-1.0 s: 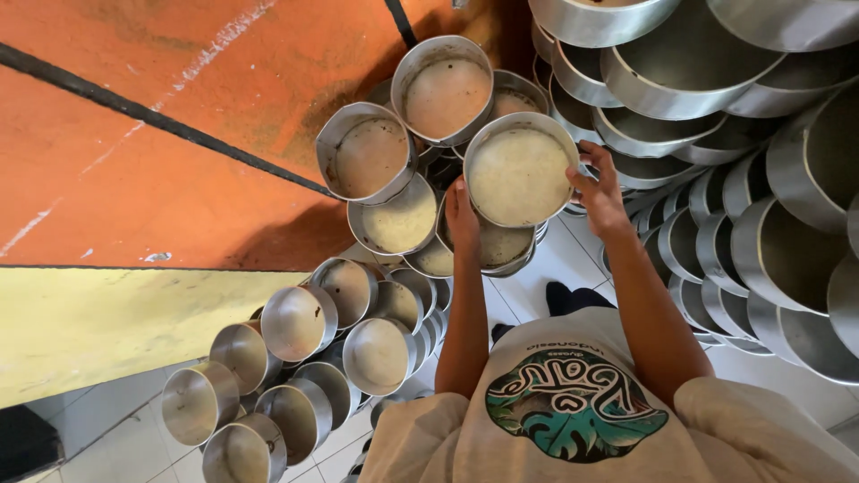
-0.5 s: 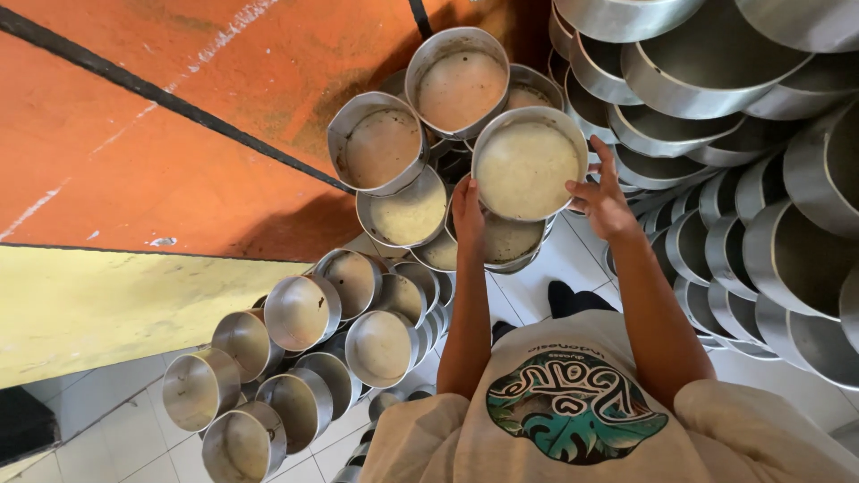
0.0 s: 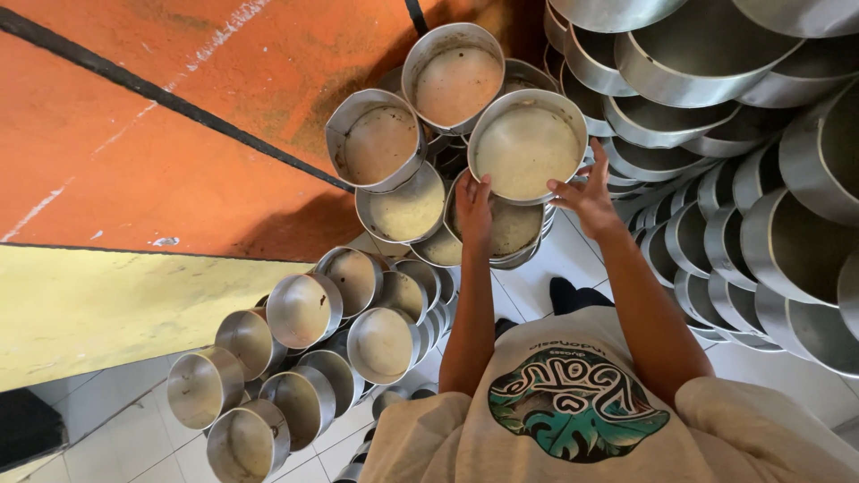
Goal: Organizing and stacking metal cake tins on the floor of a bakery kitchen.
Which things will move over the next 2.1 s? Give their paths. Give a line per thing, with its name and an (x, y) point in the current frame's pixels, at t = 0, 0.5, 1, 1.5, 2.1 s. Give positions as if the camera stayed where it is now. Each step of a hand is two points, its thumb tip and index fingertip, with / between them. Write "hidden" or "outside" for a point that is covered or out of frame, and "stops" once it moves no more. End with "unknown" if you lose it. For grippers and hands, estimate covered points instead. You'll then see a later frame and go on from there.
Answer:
left hand: (484, 179)/(477, 168) (485, 184)/(474, 180) (482, 185)/(477, 174) (483, 186)/(475, 178) (480, 192)/(458, 184)
right hand: (551, 183)/(595, 141) (555, 187)/(591, 149) (556, 189)/(588, 152) (560, 186)/(584, 148) (600, 174)/(604, 196)

